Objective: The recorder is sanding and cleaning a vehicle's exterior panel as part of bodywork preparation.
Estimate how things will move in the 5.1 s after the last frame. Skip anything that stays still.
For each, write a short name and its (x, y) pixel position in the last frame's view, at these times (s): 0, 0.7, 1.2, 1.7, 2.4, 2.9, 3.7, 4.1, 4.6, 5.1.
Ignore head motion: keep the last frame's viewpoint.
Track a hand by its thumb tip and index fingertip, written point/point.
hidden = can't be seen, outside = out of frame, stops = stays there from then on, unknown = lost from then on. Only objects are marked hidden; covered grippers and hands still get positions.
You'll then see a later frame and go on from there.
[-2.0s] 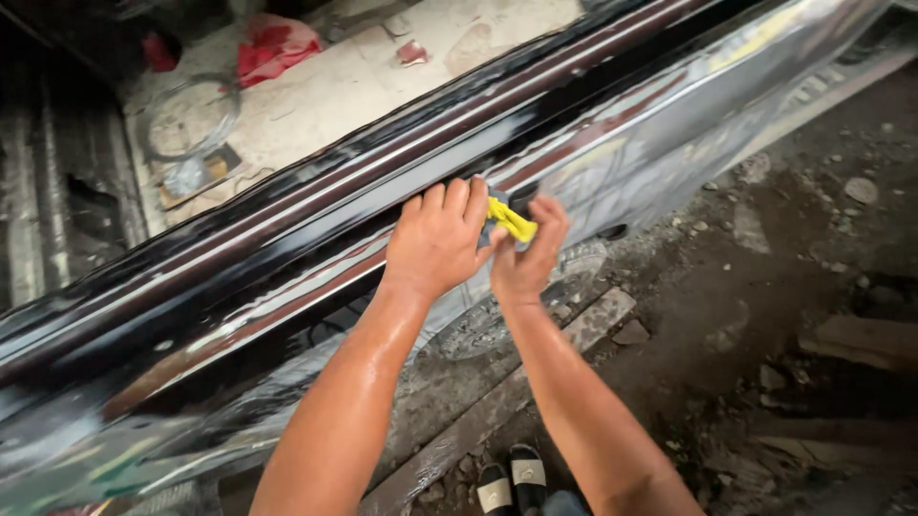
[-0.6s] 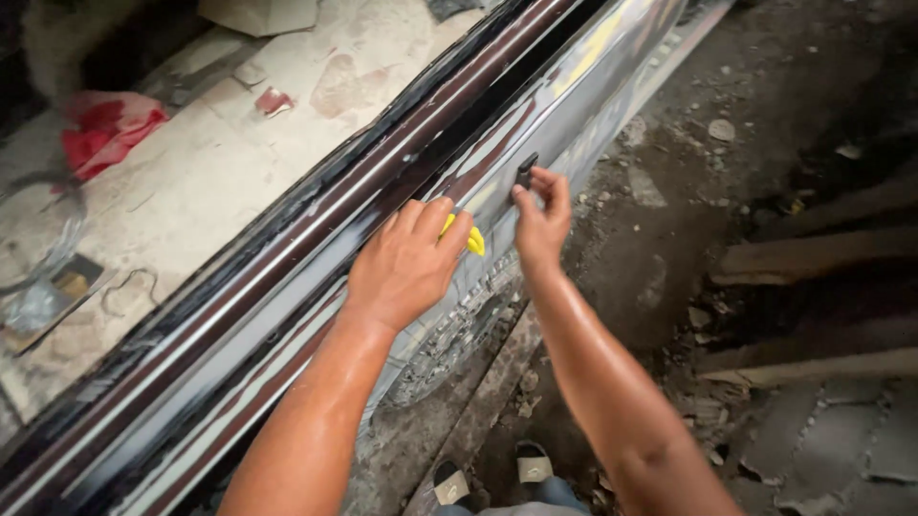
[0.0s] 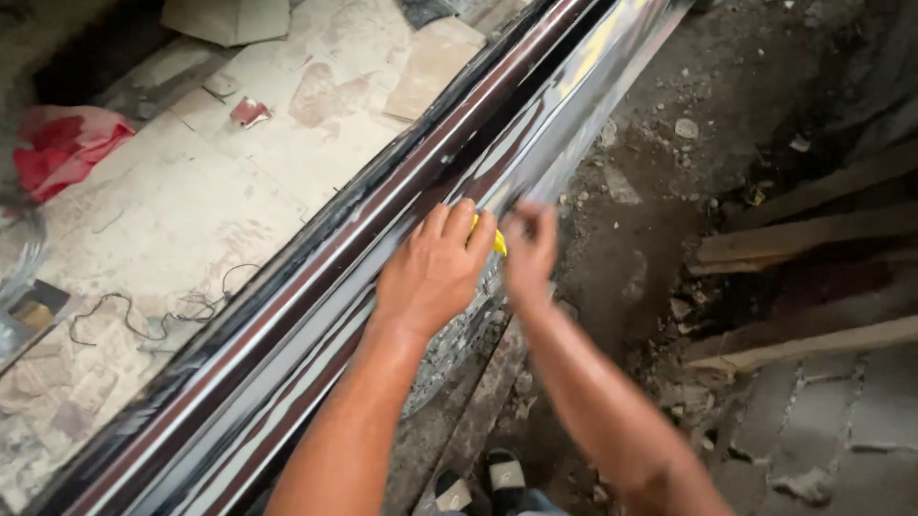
yellow and grey rag: (493, 238) (497, 232) (500, 238) (519, 216) (507, 229) (467, 207) (466, 203) (508, 214) (508, 238) (508, 244)
dark sandpaper block: (516, 222) (478, 296) (475, 297) (475, 298) (516, 247) (459, 334) (551, 176) (523, 220) (500, 275) (494, 286)
left hand: (474, 246)/(482, 216) (481, 244)/(489, 209) (482, 255)/(490, 217) (498, 218)/(494, 210) (493, 238)/(486, 224) stops
right hand: (510, 224)/(519, 211) (462, 288)/(472, 266) (460, 297)/(468, 278) (460, 295)/(472, 280) (506, 242)/(515, 232) (451, 324)/(460, 296) (544, 188)/(557, 177) (517, 232)/(527, 202) (491, 265)/(502, 246) (482, 269)/(498, 245)

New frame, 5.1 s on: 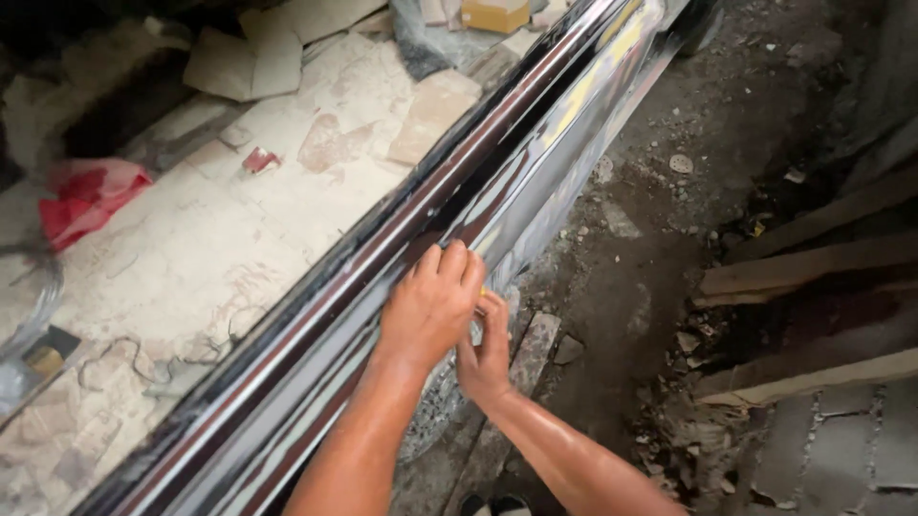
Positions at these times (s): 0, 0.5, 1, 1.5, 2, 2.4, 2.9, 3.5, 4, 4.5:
yellow and grey rag: (483, 291) (486, 280) (491, 279) (499, 269) (508, 264) (510, 261) hidden hidden hidden hidden
dark sandpaper block: (475, 328) (491, 286) (515, 231) (542, 206) (520, 263) (471, 337) (488, 314) (489, 301) (497, 278) (514, 249)
left hand: (466, 280)/(467, 257) (472, 276)/(468, 255) (474, 273)/(475, 258) (495, 268)/(486, 254) (495, 262)/(489, 244) (491, 254)/(489, 244) (495, 250)/(493, 239) (529, 181)/(524, 183) (535, 173)/(533, 168) (553, 164)/(539, 150)
right hand: (463, 311)/(478, 288) (474, 283)/(488, 266) (506, 238)/(524, 219) (533, 220)/(550, 207) (511, 259)/(520, 248) (454, 333)/(468, 312) (479, 300)/(494, 276) (483, 283)/(491, 268) (484, 266)/(499, 247) (498, 236)/(513, 221)

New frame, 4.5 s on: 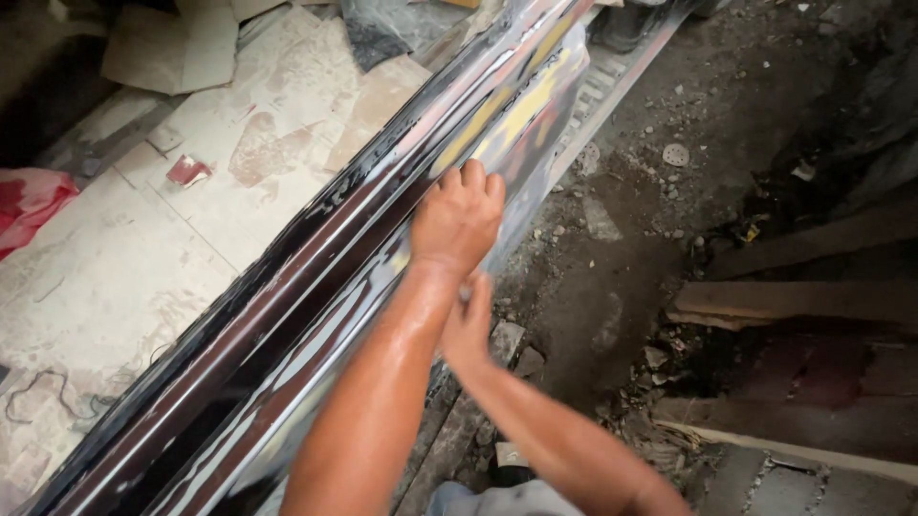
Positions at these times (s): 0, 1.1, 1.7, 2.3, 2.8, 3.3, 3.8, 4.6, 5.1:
dark sandpaper block: (465, 294) hidden (498, 259) (518, 225) (487, 269) (489, 205) (503, 201) (430, 316) (498, 220)
left hand: (499, 211)/(482, 196) (510, 187)/(504, 182) (505, 189)/(503, 178) (512, 187)/(507, 183) (510, 186)/(507, 180) (416, 284)/(421, 265) (403, 286)/(405, 269) stops
right hand: (447, 280)/(464, 262) (474, 250)/(499, 224) (490, 241)/(500, 228) (496, 198)/(520, 176) (467, 254)/(487, 225) (482, 203)/(490, 182) (493, 198)/(501, 182) (417, 314)/(420, 290) (485, 220)/(494, 208)

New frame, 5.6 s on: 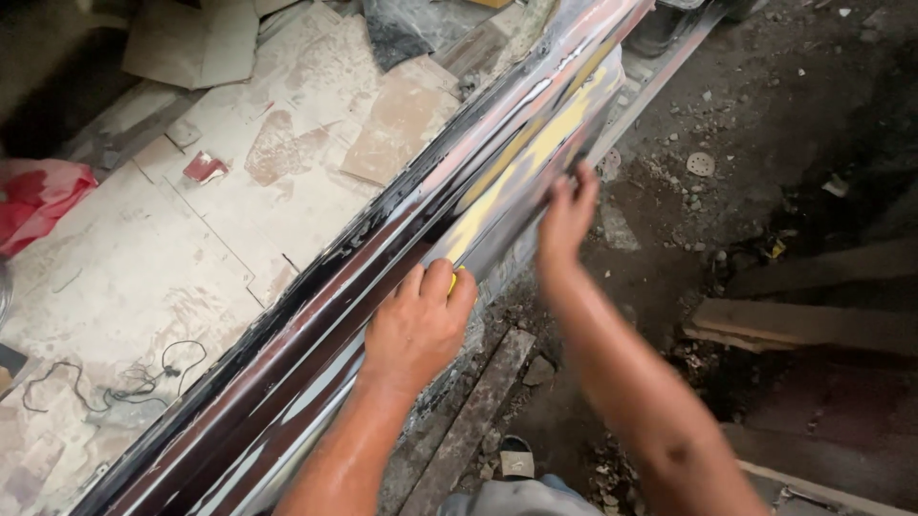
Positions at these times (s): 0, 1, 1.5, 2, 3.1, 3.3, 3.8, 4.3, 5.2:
yellow and grey rag: (453, 281) (463, 281) (464, 286) (408, 362) (396, 375) (394, 377) (391, 367) (385, 372) (399, 363)
dark sandpaper block: (569, 181) (582, 167) (502, 279) (457, 340) (441, 349) (473, 290) (432, 340) (437, 329) (445, 308)
left hand: (454, 294)/(458, 278) (463, 298)/(467, 281) (467, 300)/(465, 295) (411, 384)/(405, 365) (395, 384)/(388, 382) (397, 386)/(387, 384) (393, 381)/(387, 375) (398, 396)/(391, 379) (398, 373)/(394, 368)
right hand: (562, 181)/(577, 161) (598, 166)/(574, 150) (513, 275)/(509, 251) (427, 362)/(468, 322) (411, 370)/(453, 331) (447, 312)/(486, 277) (391, 375)/(448, 320) (381, 395)/(408, 342) (421, 339)/(453, 291)

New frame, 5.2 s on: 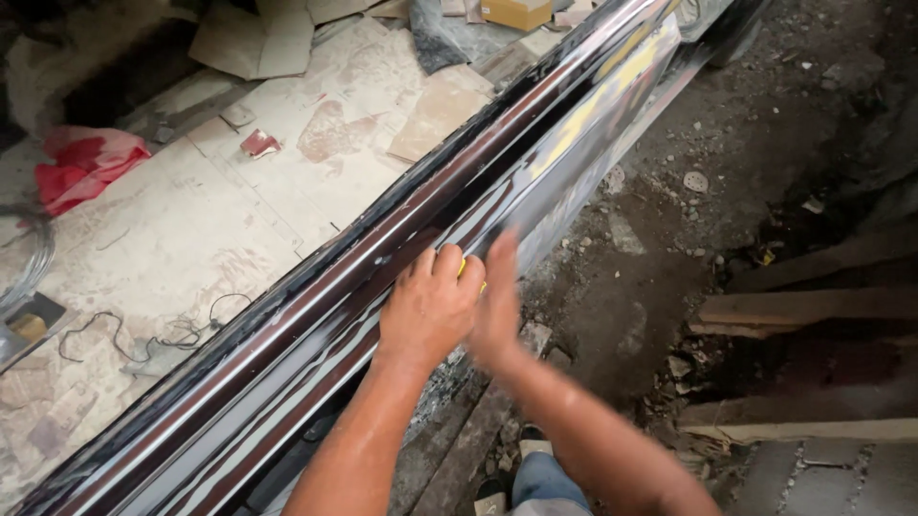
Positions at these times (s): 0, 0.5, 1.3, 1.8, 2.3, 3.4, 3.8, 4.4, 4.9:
yellow and grey rag: (468, 271) (466, 268) (455, 264) (444, 286) (443, 289) (469, 272) (404, 396) outside outside
dark sandpaper block: (499, 241) (547, 197) (500, 238) (468, 275) (477, 235) (510, 219) (474, 327) outside outside
left hand: (466, 281)/(464, 274) (467, 280)/(465, 274) (457, 278)/(457, 268) (447, 293)/(442, 281) (447, 297)/(439, 277) (469, 281)/(467, 269) (413, 378)/(395, 379) outside outside
right hand: (477, 267)/(506, 228) (524, 218)/(563, 177) (482, 278)/(511, 225) (455, 327)/(475, 282) (471, 283)/(488, 239) (519, 239)/(510, 227) (468, 340)/(459, 323) outside outside

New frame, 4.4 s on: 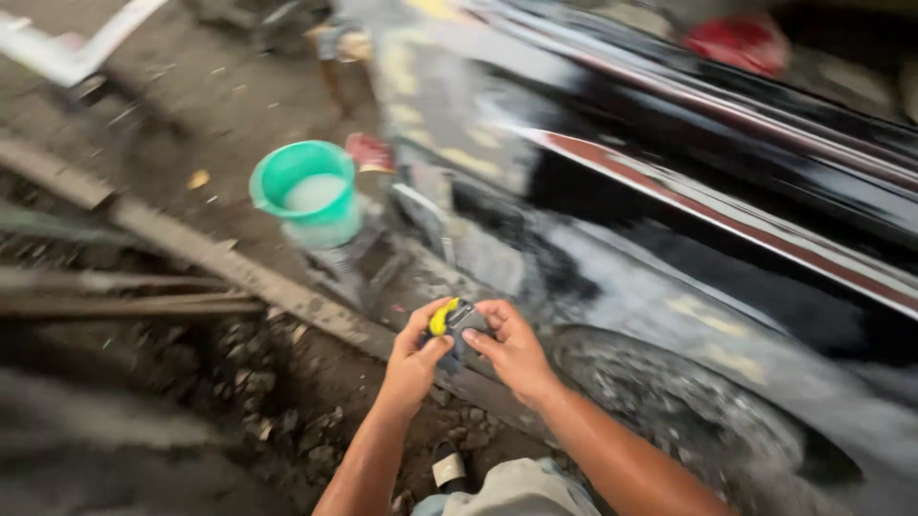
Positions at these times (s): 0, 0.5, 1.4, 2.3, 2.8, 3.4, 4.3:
yellow and grey rag: (440, 320) (275, 302) (236, 156) (282, 137) (323, 189) (324, 184) (330, 204)
dark sandpaper block: (468, 320) (308, 251) (281, 129) (314, 155) (348, 192) (369, 224) (353, 201)
left hand: (448, 342)/(449, 302) (288, 311)/(274, 287) (225, 150)/(232, 161) (283, 138)/(285, 134) (324, 196)/(325, 188) (322, 187)/(324, 182) (329, 192)/(335, 208)
right hand: (468, 334)/(470, 315) (306, 257)/(311, 244) (278, 133)/(282, 123) (310, 158)/(317, 155) (344, 194)/(354, 192) (363, 221)/(367, 223) (343, 202)/(357, 200)

